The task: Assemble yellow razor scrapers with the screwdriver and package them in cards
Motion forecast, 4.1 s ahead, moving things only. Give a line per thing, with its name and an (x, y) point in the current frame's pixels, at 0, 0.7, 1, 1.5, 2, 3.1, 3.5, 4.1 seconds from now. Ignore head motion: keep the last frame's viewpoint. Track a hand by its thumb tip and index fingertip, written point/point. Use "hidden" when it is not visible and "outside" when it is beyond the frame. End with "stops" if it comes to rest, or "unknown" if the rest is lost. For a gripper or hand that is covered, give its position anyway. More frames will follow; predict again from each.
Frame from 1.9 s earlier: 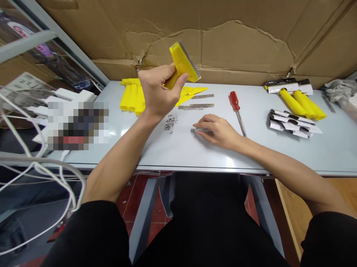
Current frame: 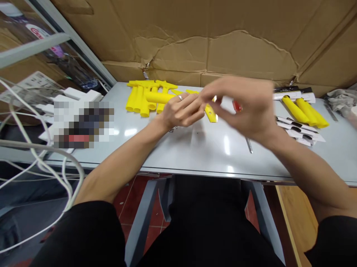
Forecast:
yellow razor scraper: (187, 102) (191, 109) (193, 110) (190, 107) (167, 87) (184, 101) (184, 100) (191, 100)
small metal nut: hidden (215, 105) (217, 106) (214, 105) (190, 76) (209, 94) (207, 92) (212, 91)
left hand: (203, 110)/(198, 113) (210, 119)/(203, 123) (208, 120)/(205, 123) (205, 115)/(208, 113) (181, 90)/(181, 83) (197, 109)/(203, 103) (196, 107)/(203, 102) (202, 106)/(206, 100)
right hand: (203, 102)/(197, 106) (213, 105)/(215, 105) (216, 108)/(217, 103) (212, 104)/(212, 91) (182, 128)/(181, 132) (212, 102)/(217, 103) (205, 107)/(208, 106) (209, 108)/(210, 90)

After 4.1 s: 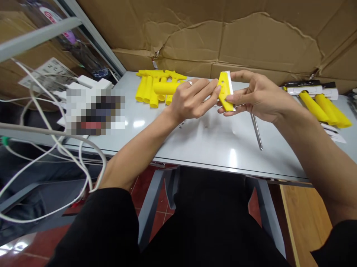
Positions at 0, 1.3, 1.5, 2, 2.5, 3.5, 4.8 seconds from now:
yellow razor scraper: (201, 90) (204, 69) (200, 78) (217, 115) (213, 116) (214, 114) (218, 113)
small metal screw: hidden hidden (209, 126) (225, 91) (225, 94) (225, 90) (227, 89)
left hand: (212, 98)/(216, 92) (214, 76)/(201, 65) (215, 71)/(196, 59) (243, 103)/(219, 92) (241, 106)/(223, 93) (241, 104)/(219, 93) (240, 107)/(222, 91)
right hand: (221, 100)/(222, 80) (208, 126)/(208, 127) (211, 123)/(214, 123) (222, 90)/(225, 87) (224, 95)/(226, 88) (219, 92)/(224, 91) (222, 91)/(229, 84)

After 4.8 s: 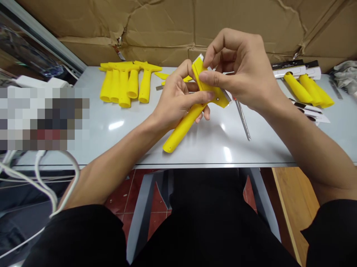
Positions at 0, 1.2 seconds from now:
yellow razor scraper: (197, 105) (191, 98)
left hand: (220, 97)/(199, 79) (216, 88)/(193, 77)
right hand: (191, 77)/(204, 69) (212, 73)/(211, 65)

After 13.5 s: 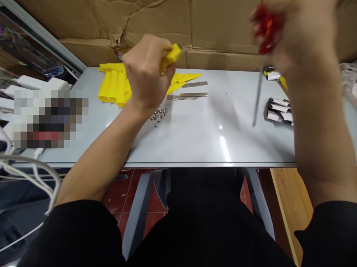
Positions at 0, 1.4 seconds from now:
yellow razor scraper: (166, 61) (178, 91)
red-handled screwdriver: (262, 63) (252, 32)
left hand: (167, 57)/(173, 55) (197, 79)/(185, 76)
right hand: outside/(260, 0) outside

